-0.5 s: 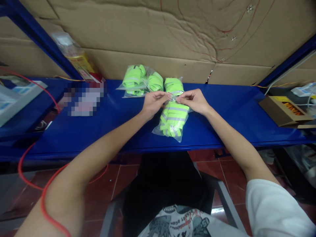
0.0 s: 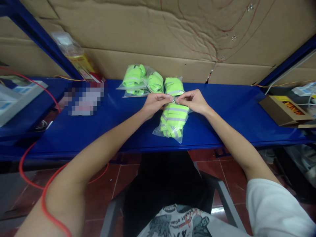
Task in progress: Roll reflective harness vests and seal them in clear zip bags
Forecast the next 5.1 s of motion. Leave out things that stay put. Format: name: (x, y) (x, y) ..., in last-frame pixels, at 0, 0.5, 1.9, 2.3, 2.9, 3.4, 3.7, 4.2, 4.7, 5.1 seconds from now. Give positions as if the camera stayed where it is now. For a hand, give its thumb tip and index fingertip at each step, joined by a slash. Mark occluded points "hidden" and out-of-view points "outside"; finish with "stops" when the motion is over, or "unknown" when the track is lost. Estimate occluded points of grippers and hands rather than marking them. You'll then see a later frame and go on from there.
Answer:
clear zip bag: (173, 119) (172, 122) (175, 124) (175, 123) (175, 124) (175, 124) (175, 125) (175, 125) (176, 124) (174, 117)
left hand: (175, 99)/(172, 99) (175, 103)/(172, 103) (173, 105)/(168, 107) (173, 105)/(168, 106) (176, 106)/(164, 110) (176, 104)/(165, 111) (176, 104)/(162, 111) (177, 105)/(165, 111) (175, 103)/(167, 109) (169, 95)/(162, 101)
right hand: (173, 103)/(175, 103) (174, 106)/(175, 105) (176, 103)/(178, 105) (175, 102)/(178, 104) (175, 103)/(178, 105) (175, 102)/(177, 105) (174, 103)/(176, 105) (173, 101)/(175, 107) (173, 99)/(175, 109) (173, 110)/(174, 112)

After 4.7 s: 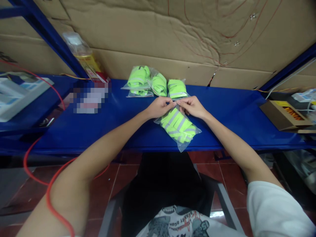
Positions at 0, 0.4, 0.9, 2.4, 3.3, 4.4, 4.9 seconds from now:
clear zip bag: (178, 125) (177, 118) (177, 119) (199, 91) (198, 88) stops
neon reflective harness vest: (178, 125) (177, 118) (177, 119) (198, 91) (197, 88) stops
left hand: (177, 104)/(169, 109) (172, 96)/(165, 102) (173, 97)/(168, 102) (174, 107)/(172, 108) (174, 103)/(172, 104) (173, 100)/(171, 101) (173, 103)/(173, 103)
right hand: (176, 101)/(177, 110) (176, 110)/(177, 113) (175, 110)/(178, 115) (210, 82)/(204, 88) (175, 99)/(172, 91) (177, 100)/(176, 102) (178, 100)/(175, 101)

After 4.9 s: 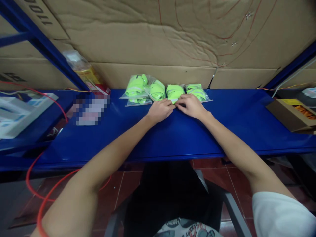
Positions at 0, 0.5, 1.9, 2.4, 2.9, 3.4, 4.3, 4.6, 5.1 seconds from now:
left hand: (172, 108)/(173, 109) (171, 107)/(172, 108) (173, 107)/(172, 108) (173, 104)/(172, 106) (173, 102)/(171, 103) (173, 103)/(171, 104) (173, 101)/(171, 101) (173, 102)/(175, 95) (170, 105)/(179, 97)
right hand: (177, 106)/(175, 107) (176, 106)/(176, 107) (176, 106)/(176, 107) (177, 103)/(176, 104) (176, 102)/(175, 103) (175, 103)/(176, 105) (187, 87)/(185, 89) (179, 90)/(178, 93) (186, 100)/(179, 89)

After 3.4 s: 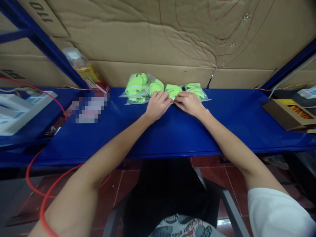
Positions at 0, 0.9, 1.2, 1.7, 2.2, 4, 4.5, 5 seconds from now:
clear zip bag: (173, 91) (177, 90) (173, 94) (174, 95) (174, 88) (222, 95) stops
neon reflective harness vest: (173, 91) (177, 90) (173, 95) (174, 95) (171, 88) (173, 102) (176, 100) (172, 101)
left hand: (172, 102)/(170, 102) (172, 100)/(170, 99) (172, 101)/(175, 94) (169, 103)/(178, 96) (167, 88)/(161, 82) (172, 102)/(164, 111) stops
right hand: (174, 102)/(175, 104) (186, 86)/(184, 87) (178, 88)/(177, 92) (185, 98)/(178, 88) (183, 88)/(187, 75) (169, 98)/(166, 102) unknown

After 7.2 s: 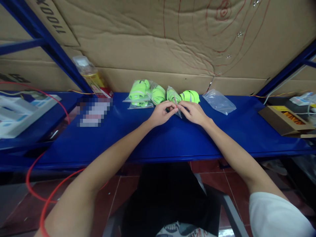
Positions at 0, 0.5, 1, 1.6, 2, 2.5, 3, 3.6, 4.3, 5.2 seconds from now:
clear zip bag: (173, 98) (176, 99) (176, 94) (198, 86) (199, 94) (194, 96) (202, 85) (193, 99) (239, 70) (228, 102)
neon reflective harness vest: (173, 97) (177, 99) (179, 94) (193, 87) (195, 98) (187, 99) (194, 88) (186, 104) (165, 94) (165, 94)
clear zip bag: (157, 94) (157, 94) (157, 94) (157, 94) (157, 94) (159, 97) (160, 87) (151, 78) (148, 78) (183, 92)
neon reflective harness vest: (158, 95) (158, 95) (158, 95) (158, 95) (158, 95) (159, 97) (161, 88) (154, 79) (151, 79) (184, 91)
left hand: (178, 110)/(177, 112) (167, 97)/(161, 102) (159, 90)/(153, 97) (162, 97)/(161, 94) (161, 93)/(152, 86) (164, 108)/(164, 98) (150, 82)/(152, 87) (139, 76)/(142, 81) (137, 78)/(141, 78) unknown
right hand: (177, 107)/(178, 112) (191, 91)/(191, 96) (187, 93)/(188, 99) (216, 79)/(211, 84) (213, 78)/(212, 85) (209, 79)/(210, 86) (221, 76)/(214, 82) (191, 107)/(196, 96) (217, 78)/(221, 80) (183, 101)/(192, 82)

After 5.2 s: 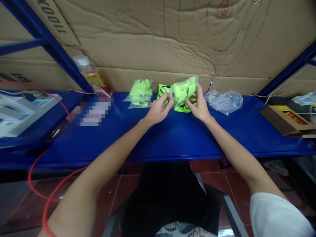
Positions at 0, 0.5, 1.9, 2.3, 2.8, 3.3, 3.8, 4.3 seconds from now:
clear zip bag: (183, 91) (177, 98) (178, 98) (181, 98) (177, 98) (175, 96) (180, 86) (237, 66)
neon reflective harness vest: (184, 90) (177, 95) (178, 95) (182, 98) (177, 97) (176, 95) (177, 87) (173, 105)
right hand: (183, 101)/(193, 81) (175, 109)/(179, 112) (181, 110)/(182, 111) (192, 104)/(193, 104) (185, 103)/(187, 104) (193, 95)/(191, 86) (199, 86)/(198, 90) (245, 79)/(245, 78)

